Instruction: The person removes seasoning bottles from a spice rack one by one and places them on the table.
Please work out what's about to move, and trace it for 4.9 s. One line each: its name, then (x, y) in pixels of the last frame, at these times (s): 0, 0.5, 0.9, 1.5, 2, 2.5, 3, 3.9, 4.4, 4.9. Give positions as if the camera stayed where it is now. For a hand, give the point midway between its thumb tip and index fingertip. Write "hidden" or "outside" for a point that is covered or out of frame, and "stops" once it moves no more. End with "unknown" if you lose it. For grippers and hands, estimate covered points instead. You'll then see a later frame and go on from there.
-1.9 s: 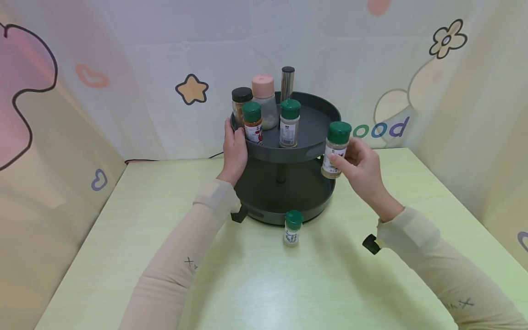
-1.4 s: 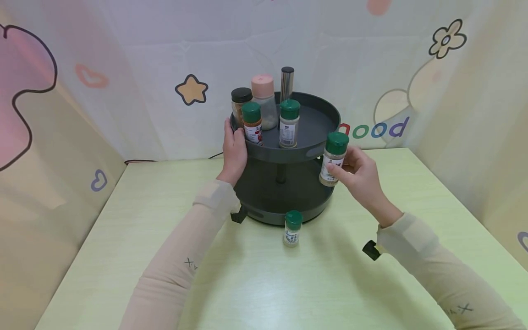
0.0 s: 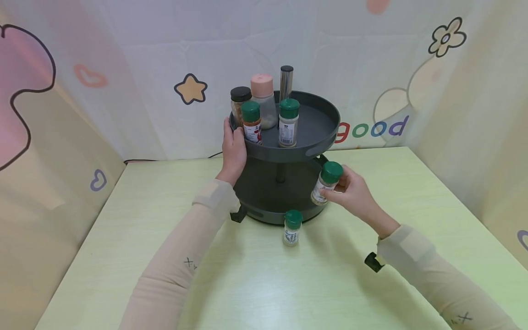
green-capped seasoning bottle with dark-printed label: (326, 183) (324, 191) (321, 198) (318, 206) (316, 213) (315, 219) (313, 222) stops
right hand: (321, 180) (319, 188) (316, 196) (313, 204) (311, 210) (311, 218) stops

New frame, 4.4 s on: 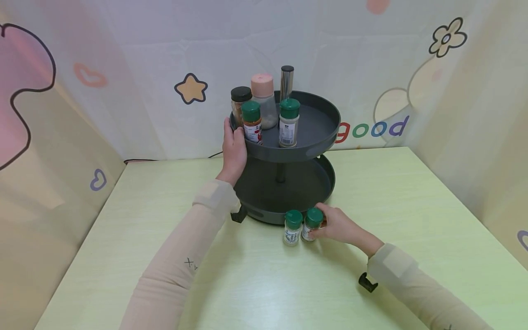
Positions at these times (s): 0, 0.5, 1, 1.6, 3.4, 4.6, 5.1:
right hand: (308, 223) (307, 219) (309, 213) (310, 203) (317, 162) (310, 133) (305, 124)

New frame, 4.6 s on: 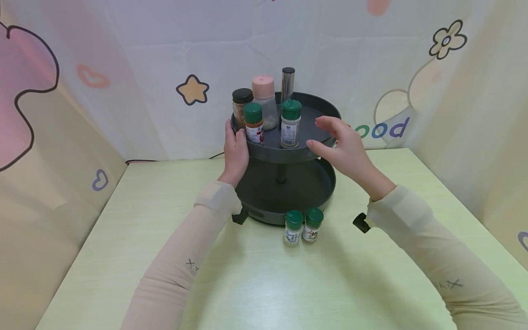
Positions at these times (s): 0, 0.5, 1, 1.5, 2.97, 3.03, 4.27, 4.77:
right hand: (311, 134) (306, 125) (300, 123) (292, 123) (289, 126) (289, 126) (294, 120) (295, 118)

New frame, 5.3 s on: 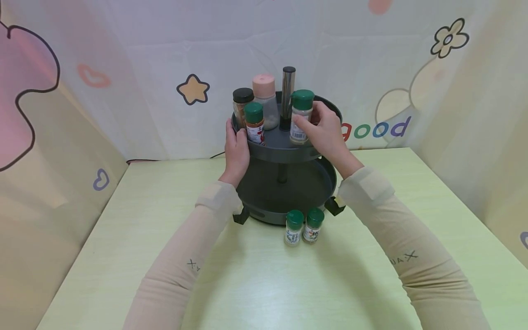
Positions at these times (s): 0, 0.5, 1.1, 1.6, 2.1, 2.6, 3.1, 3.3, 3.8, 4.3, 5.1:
green-capped seasoning bottle with pale label: (300, 117) (303, 116) (306, 115) (311, 118) (317, 125) (323, 131) (329, 140) (332, 144) (335, 155) (337, 167) (341, 183)
right hand: (298, 115) (300, 113) (302, 112) (307, 114) (313, 121) (318, 127) (325, 137) (327, 141) (330, 151) (332, 164) (336, 179)

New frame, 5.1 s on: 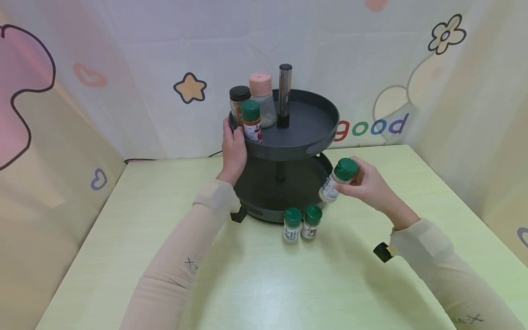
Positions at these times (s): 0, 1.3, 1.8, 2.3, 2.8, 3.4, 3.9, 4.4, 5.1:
green-capped seasoning bottle with pale label: (338, 181) (337, 203) (334, 212) (332, 215) (331, 219) stops
right hand: (334, 177) (333, 200) (330, 210) (329, 212) (327, 214) stops

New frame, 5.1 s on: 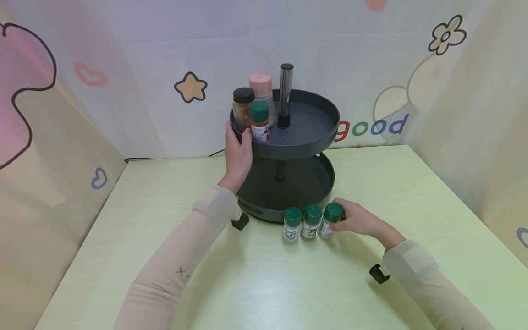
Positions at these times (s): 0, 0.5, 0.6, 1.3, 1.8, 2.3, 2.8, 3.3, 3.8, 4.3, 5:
left hand: (241, 125) (244, 129) (243, 129) (227, 115) (231, 116) (234, 119) (235, 123) (240, 127) (244, 130) (238, 123) (233, 115)

